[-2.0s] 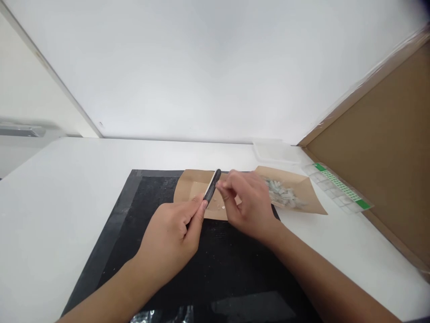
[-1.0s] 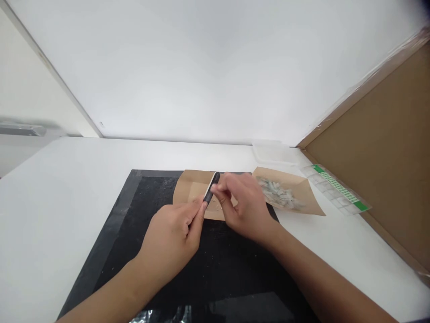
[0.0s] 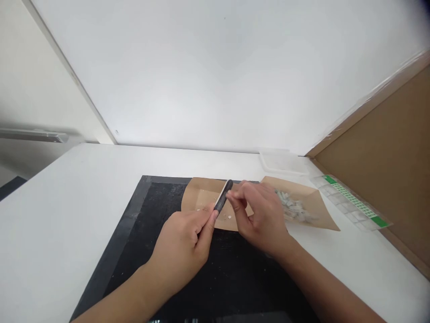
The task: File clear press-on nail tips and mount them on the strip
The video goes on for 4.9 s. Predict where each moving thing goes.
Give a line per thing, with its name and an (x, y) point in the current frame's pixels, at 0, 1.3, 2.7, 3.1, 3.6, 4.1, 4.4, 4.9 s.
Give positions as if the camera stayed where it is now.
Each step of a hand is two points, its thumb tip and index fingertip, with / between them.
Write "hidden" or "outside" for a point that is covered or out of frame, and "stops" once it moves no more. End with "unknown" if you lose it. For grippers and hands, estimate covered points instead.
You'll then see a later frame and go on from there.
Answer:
clear press-on nail tip: (227, 195) (234, 193) (234, 201) (230, 202) (235, 198) (225, 203) (232, 191) (227, 193)
left hand: (215, 216)/(203, 240) (213, 215)/(216, 219) (215, 215)/(226, 203) (217, 214)/(228, 201) (217, 212)/(228, 200) (216, 212)/(227, 206) stops
right hand: (231, 195)/(239, 208) (237, 197)/(241, 203) (236, 204)/(240, 210) (233, 204)/(236, 211) (238, 203)/(241, 206) (230, 204)/(232, 212) (233, 196)/(235, 202) (228, 199)/(232, 207)

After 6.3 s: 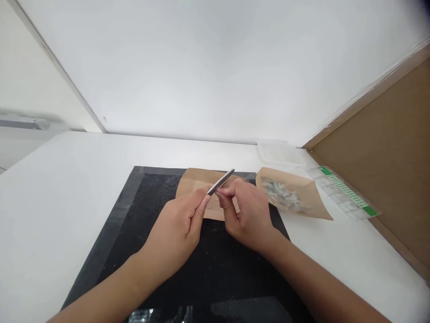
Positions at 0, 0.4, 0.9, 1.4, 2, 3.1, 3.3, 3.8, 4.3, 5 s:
clear press-on nail tip: (217, 190) (225, 180) (223, 179) (216, 191) (227, 186) (216, 191) (220, 186) (267, 168) (259, 203) (262, 214)
left hand: (209, 198)/(216, 203) (208, 202)/(213, 210) (207, 201)/(205, 218) (207, 199)/(207, 215) (209, 200)/(218, 200) (207, 202)/(217, 194) (205, 197)/(214, 189) stops
right hand: (222, 189)/(224, 198) (227, 186)/(229, 195) (224, 186)/(229, 195) (220, 193)/(223, 200) (229, 185)/(235, 192) (222, 191)/(229, 204) (225, 190)/(231, 200) (266, 174)/(266, 159) (261, 198)/(262, 196) (257, 201)/(264, 206)

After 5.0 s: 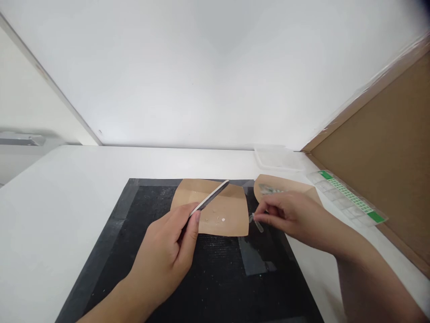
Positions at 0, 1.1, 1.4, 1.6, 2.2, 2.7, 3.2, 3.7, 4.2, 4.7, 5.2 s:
right hand: (255, 213)/(263, 218) (267, 189)/(266, 189) (269, 190)/(267, 191) (270, 191)/(269, 193) (272, 193)/(272, 195) (274, 189)/(277, 192) (273, 187)/(271, 188) (273, 186)/(270, 182) (270, 192)/(267, 190) (263, 195)/(264, 197) (262, 190)/(264, 195)

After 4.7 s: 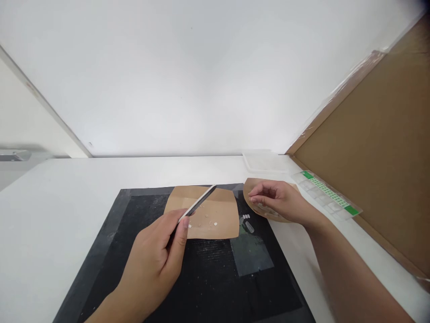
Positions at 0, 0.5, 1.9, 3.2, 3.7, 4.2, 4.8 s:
black nail file: (191, 210) (192, 211) (198, 219) (196, 215) (196, 217) (193, 219) (194, 215)
clear press-on nail tip: (250, 197) (248, 193) (208, 212) (206, 203) (205, 203) (199, 213) (199, 210)
left hand: (188, 222)/(194, 213) (188, 221)/(194, 212) (199, 224)/(208, 230) (192, 225)/(196, 233) (192, 226)/(197, 237) (191, 227)/(198, 227) (191, 221)/(194, 236)
right hand: (250, 197)/(251, 198) (248, 192)/(251, 197) (215, 212)/(219, 224) (209, 204)/(219, 220) (208, 205)/(218, 221) (206, 206)/(213, 222) (206, 204)/(214, 221)

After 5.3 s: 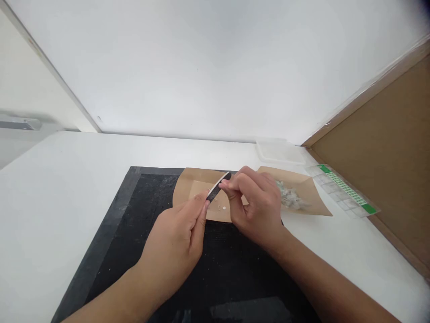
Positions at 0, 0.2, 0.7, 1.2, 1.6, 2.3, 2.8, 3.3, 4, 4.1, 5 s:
black nail file: (209, 198) (209, 198) (208, 197) (204, 194) (203, 187) (202, 188) (201, 186) (199, 186) (209, 201) (211, 202) (213, 201)
clear press-on nail tip: (220, 185) (220, 184) (215, 192) (225, 186) (227, 187) (219, 207) (221, 209) (218, 207) (220, 201) (220, 202) (224, 192)
left hand: (205, 206)/(209, 213) (205, 208)/(209, 212) (203, 205)/(207, 221) (201, 201)/(209, 207) (201, 202)/(209, 188) (217, 204)/(219, 207) (217, 207)/(219, 212) (214, 205)/(216, 211) (207, 210)/(215, 196) (209, 211)/(216, 196) (212, 209)/(222, 211)
right hand: (223, 184)/(234, 203) (223, 185)/(234, 203) (220, 191)/(229, 205) (227, 186)/(231, 186) (229, 185)/(234, 190) (226, 209)/(223, 215) (218, 223)/(224, 210) (218, 212)/(222, 211) (224, 204)/(225, 205) (223, 204)/(225, 205) (226, 196)/(227, 203)

